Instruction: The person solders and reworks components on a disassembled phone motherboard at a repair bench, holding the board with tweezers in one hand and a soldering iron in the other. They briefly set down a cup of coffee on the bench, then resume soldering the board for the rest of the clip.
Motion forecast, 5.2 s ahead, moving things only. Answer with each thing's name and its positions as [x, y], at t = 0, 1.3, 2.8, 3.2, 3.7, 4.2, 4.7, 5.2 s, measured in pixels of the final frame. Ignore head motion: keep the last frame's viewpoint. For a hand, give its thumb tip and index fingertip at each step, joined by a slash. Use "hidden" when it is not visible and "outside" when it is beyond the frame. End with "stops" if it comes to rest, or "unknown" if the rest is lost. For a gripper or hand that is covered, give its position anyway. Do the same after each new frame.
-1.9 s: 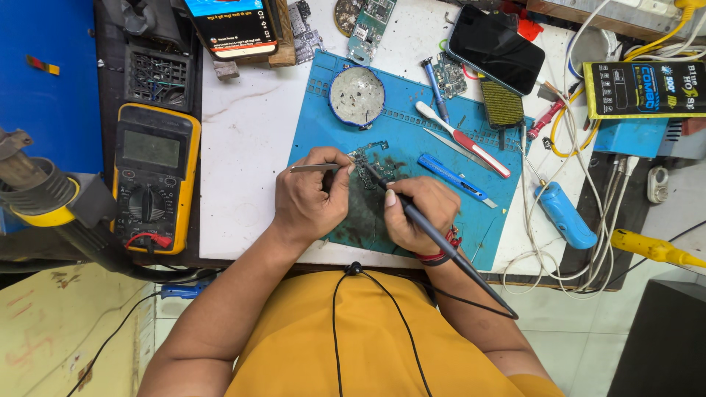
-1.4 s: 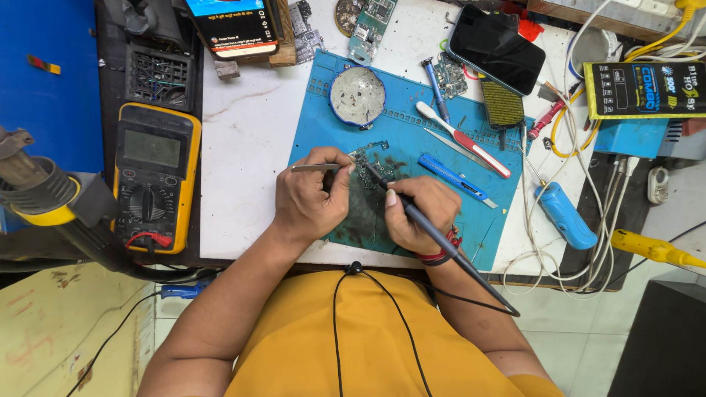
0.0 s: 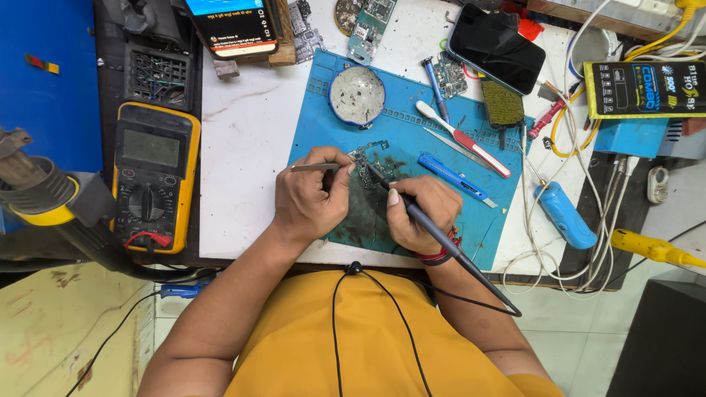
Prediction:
dark-handled soldering iron: [432, 227] [406, 215] [413, 274] [438, 272] [443, 294] stops
metal tweezers: [320, 167] [296, 159] [305, 241] [311, 233] [321, 228] stops
green circuit board with long narrow arm: [362, 168] [338, 160] [375, 248] [368, 244] stops
left hand: [350, 170]/[346, 166] [322, 155]/[317, 152] [346, 239]/[335, 233] [347, 228]/[338, 227] [354, 227]/[346, 227] stops
right hand: [395, 193]/[398, 191] [368, 180]/[370, 179] [370, 260]/[403, 226] [414, 244]/[426, 229] [398, 258]/[401, 254] [398, 259]/[401, 256] stops

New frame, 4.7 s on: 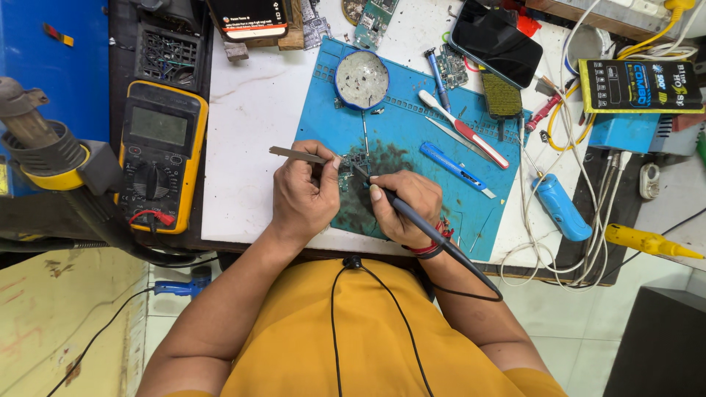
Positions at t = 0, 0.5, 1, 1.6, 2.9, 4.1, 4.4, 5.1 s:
dark-handled soldering iron: [416, 218] [413, 218] [412, 217] [407, 197] [448, 110] [427, 192] [434, 218] [428, 224]
metal tweezers: [306, 157] [303, 157] [300, 155] [294, 153] hidden [289, 213] [294, 182] [314, 195]
green circuit board with long narrow arm: [351, 169] [348, 169] [347, 167] [345, 167] [340, 167] [305, 130] stops
phone motherboard with silver shield: [313, 24] [313, 24] [313, 24] [313, 24] [388, 81] [364, 162] stops
left hand: [337, 159]/[329, 156] [333, 159]/[326, 156] [332, 157]/[324, 154] [328, 155]/[318, 153] [351, 187]/[320, 184] [319, 202]/[315, 187] [331, 179]/[330, 163] [346, 178]/[355, 162]
right hand: [374, 186]/[376, 181] [373, 186]/[373, 181] [370, 184]/[372, 179] [380, 161]/[379, 147] [408, 78]/[429, 61] [401, 175]/[424, 144] [403, 188]/[406, 181] [397, 197]/[403, 191]

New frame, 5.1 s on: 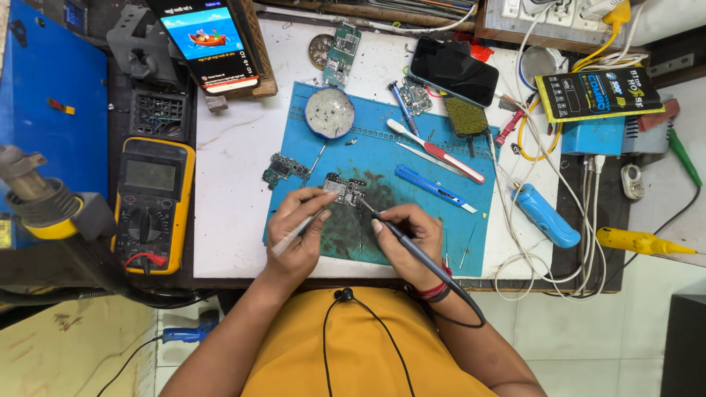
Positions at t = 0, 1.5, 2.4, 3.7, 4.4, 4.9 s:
metal tweezers: [298, 230] [300, 205] [304, 147] [306, 216] [309, 218] [310, 220]
left hand: [327, 211]/[334, 196] [324, 202]/[328, 194] [322, 140]/[322, 127] [330, 210]/[330, 206] stops

